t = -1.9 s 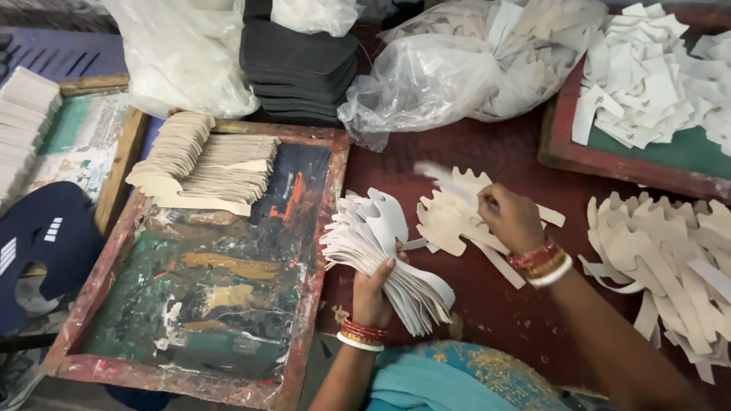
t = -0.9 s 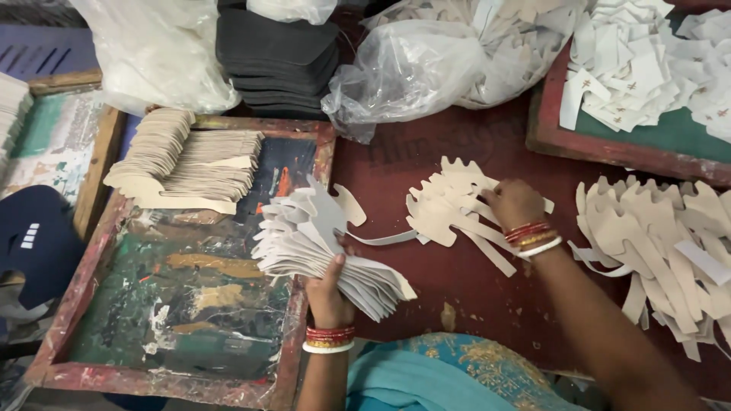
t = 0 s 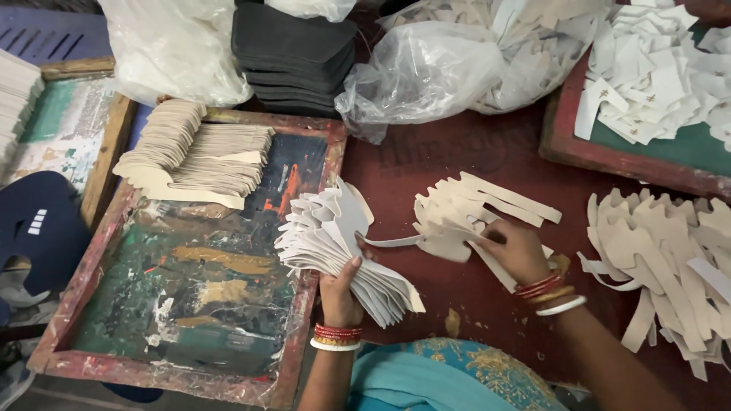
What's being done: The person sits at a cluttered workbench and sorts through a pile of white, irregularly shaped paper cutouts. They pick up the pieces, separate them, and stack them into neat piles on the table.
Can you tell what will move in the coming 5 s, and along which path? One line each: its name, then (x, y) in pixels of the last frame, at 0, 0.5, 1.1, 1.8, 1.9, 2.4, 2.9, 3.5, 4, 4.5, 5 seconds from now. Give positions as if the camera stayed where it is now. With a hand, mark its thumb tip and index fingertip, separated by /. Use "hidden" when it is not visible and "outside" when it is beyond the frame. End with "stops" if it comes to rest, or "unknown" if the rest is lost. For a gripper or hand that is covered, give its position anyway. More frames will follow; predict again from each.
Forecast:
fanned stack of white cutouts: (340, 251) (339, 252) (343, 251) (344, 252) (345, 252) (352, 253) (356, 251) (382, 250) (351, 257) (355, 258) (373, 248)
small bunch of beige cutouts: (463, 217) (465, 214) (464, 205) (461, 194) (458, 192) (480, 167) (472, 182) hidden hidden hidden hidden
left hand: (360, 260)/(354, 239) (358, 264)/(353, 245) (365, 264)/(361, 244) (364, 260)/(360, 243) (365, 260)/(361, 243) (374, 264)/(370, 246) (378, 260)/(373, 242) (386, 261)/(390, 240) (367, 269)/(364, 249) (367, 272)/(368, 252) (397, 269)/(394, 243)
right hand: (478, 241)/(484, 235) (468, 244)/(476, 227) (484, 229)/(490, 217) (475, 198)/(479, 186) (472, 198)/(479, 187) (498, 163)/(494, 158) (492, 184)/(497, 175) (400, 267)/(395, 246) (420, 250)/(416, 242) (488, 226)/(484, 214) (413, 268)/(395, 241)

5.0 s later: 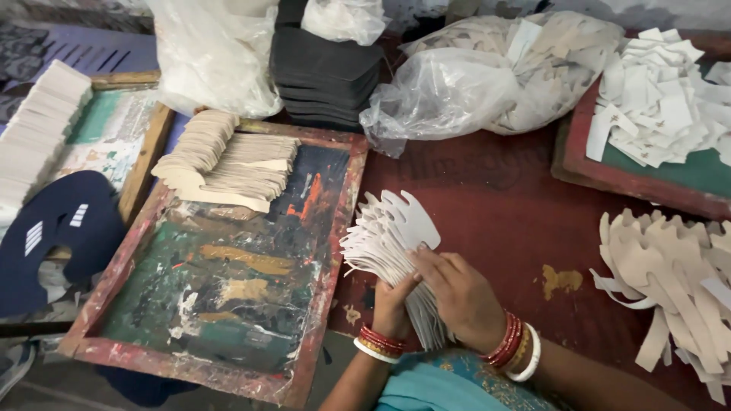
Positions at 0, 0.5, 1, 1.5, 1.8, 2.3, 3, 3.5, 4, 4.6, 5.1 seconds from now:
fanned stack of white cutouts: (394, 253) (433, 257) (452, 283) (458, 298) (464, 302) (470, 289) (465, 288) (461, 293) (452, 291) (461, 295) (473, 299)
left hand: (416, 276)/(414, 252) (439, 298)/(438, 270) (454, 300)/(463, 286) (460, 319)/(448, 266) (465, 325)/(452, 273) (477, 313)/(461, 263) (478, 303)/(460, 250) (506, 324)/(489, 255) (493, 307)/(479, 249) (474, 320)/(460, 253) (494, 328)/(474, 271)
right hand: (433, 274)/(417, 247) (501, 249)/(468, 235) (505, 312)/(483, 254) (506, 320)/(495, 275) (515, 325)/(499, 272) (505, 310)/(491, 245) (506, 299)/(491, 256) (510, 308)/(498, 257) (492, 321)/(488, 251) (501, 310)/(490, 266) (516, 307)/(508, 267)

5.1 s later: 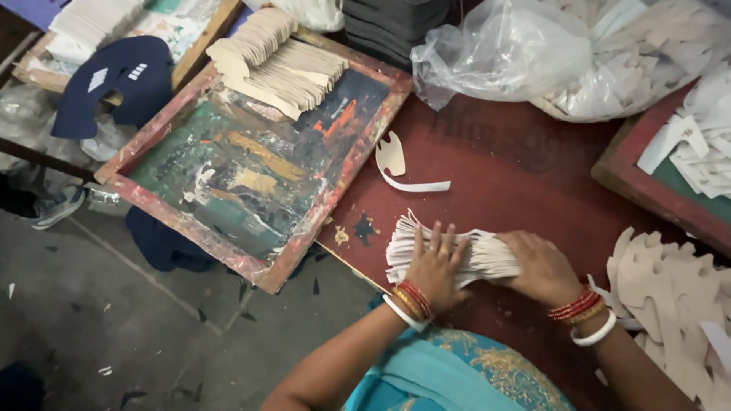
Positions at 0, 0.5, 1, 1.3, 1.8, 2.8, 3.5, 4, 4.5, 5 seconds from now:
fanned stack of white cutouts: (455, 255) (454, 262) (458, 263) (452, 254) (453, 247) (460, 257) (465, 246) (467, 250) (463, 239) (457, 259)
left hand: (465, 286)/(465, 230) (465, 276)/(458, 225) (449, 248)/(440, 212) (455, 284)/(434, 268) (442, 270)/(441, 251) (464, 271)/(465, 229) (433, 266)/(436, 216) (430, 282)/(424, 225) (434, 267)/(424, 211) (465, 271)/(459, 228)
right hand: (493, 273)/(498, 235) (493, 281)/(494, 242) (492, 278)/(495, 242) (491, 275)/(495, 241) (491, 277)/(493, 239) (511, 277)/(499, 234) (504, 271)/(504, 228) (498, 285)/(514, 221) (496, 263)/(501, 221) (501, 279)/(502, 241)

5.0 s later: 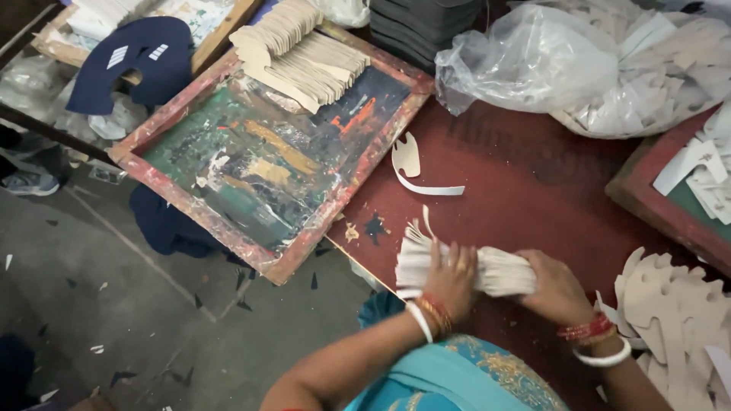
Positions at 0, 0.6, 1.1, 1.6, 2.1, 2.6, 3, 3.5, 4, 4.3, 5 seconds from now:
fanned stack of white cutouts: (468, 271) (469, 263) (471, 275) (478, 269) (485, 270) (478, 273) (477, 274) (471, 263) (475, 269) (458, 263) (431, 253)
left hand: (476, 284)/(473, 241) (478, 280)/(477, 248) (471, 311)/(467, 240) (451, 289)/(447, 234) (439, 289)/(440, 239) (467, 290)/(463, 233) (490, 301)/(482, 257) (481, 285)/(478, 264) (451, 283)/(458, 244) (422, 276)/(438, 240) (400, 259)/(422, 226)
right hand: (512, 296)/(516, 258) (511, 297)/(524, 259) (517, 302)/(517, 265) (517, 294)/(523, 259) (518, 301)/(525, 248) (516, 295)/(513, 254) (515, 301)/(519, 253) (513, 289)/(516, 246) (513, 288)/(518, 245) (498, 289)/(503, 246) (463, 289)/(479, 245)

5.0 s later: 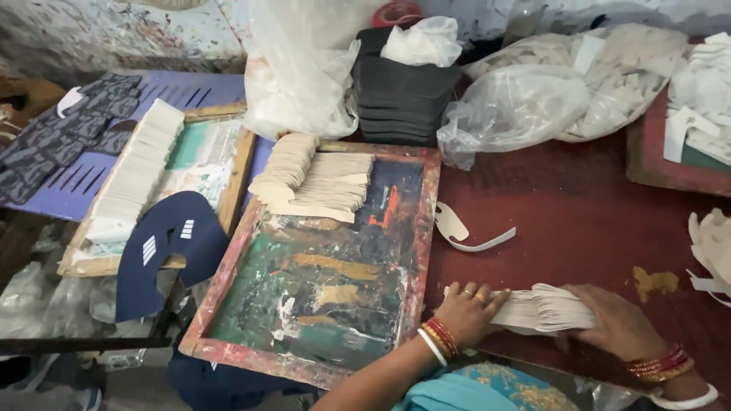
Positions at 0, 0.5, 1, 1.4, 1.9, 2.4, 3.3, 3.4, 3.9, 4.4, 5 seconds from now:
fanned stack of white cutouts: (529, 311) (427, 288) (379, 233) (379, 232) (380, 236) (380, 236) (380, 236) (380, 236) (376, 239) (381, 227) (377, 245)
single cutout with curled tail: (453, 228) (453, 228) (453, 228) (453, 228) (458, 243) (369, 257) (304, 204) (309, 206) hidden hidden hidden
left hand: (502, 329)/(507, 287) (412, 324)/(403, 282) (393, 267)/(375, 244) (398, 270)/(375, 243) (440, 261)/(413, 235) (350, 255)/(349, 256) (275, 205)/(275, 196) (290, 210)/(292, 194) (313, 214)/(295, 191) (409, 244)/(374, 233) (397, 256)/(375, 225)
right hand: (573, 334)/(563, 283) (457, 294)/(437, 250) (401, 223)/(369, 197) (435, 195)/(436, 185) (455, 239)/(459, 230) (399, 274)/(396, 277) (326, 216)/(318, 211) (325, 215)/(317, 210) (364, 193)/(350, 182) (421, 213)/(385, 196) (407, 225)/(368, 211)

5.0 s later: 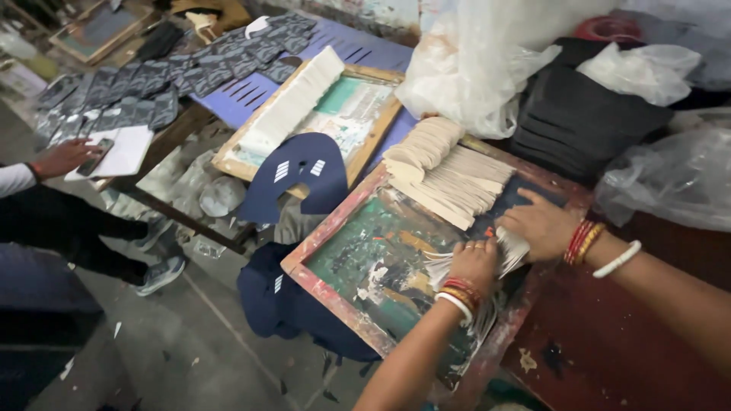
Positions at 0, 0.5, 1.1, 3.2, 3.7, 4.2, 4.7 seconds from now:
fanned stack of white cutouts: (485, 260) (419, 272) (404, 213) (618, 211) stops
left hand: (497, 279)/(488, 239) (412, 293)/(412, 250) (384, 230)/(408, 199) unknown
right hand: (526, 253)/(489, 223) (448, 291)/(440, 240) (434, 244)/(451, 208) outside outside outside outside

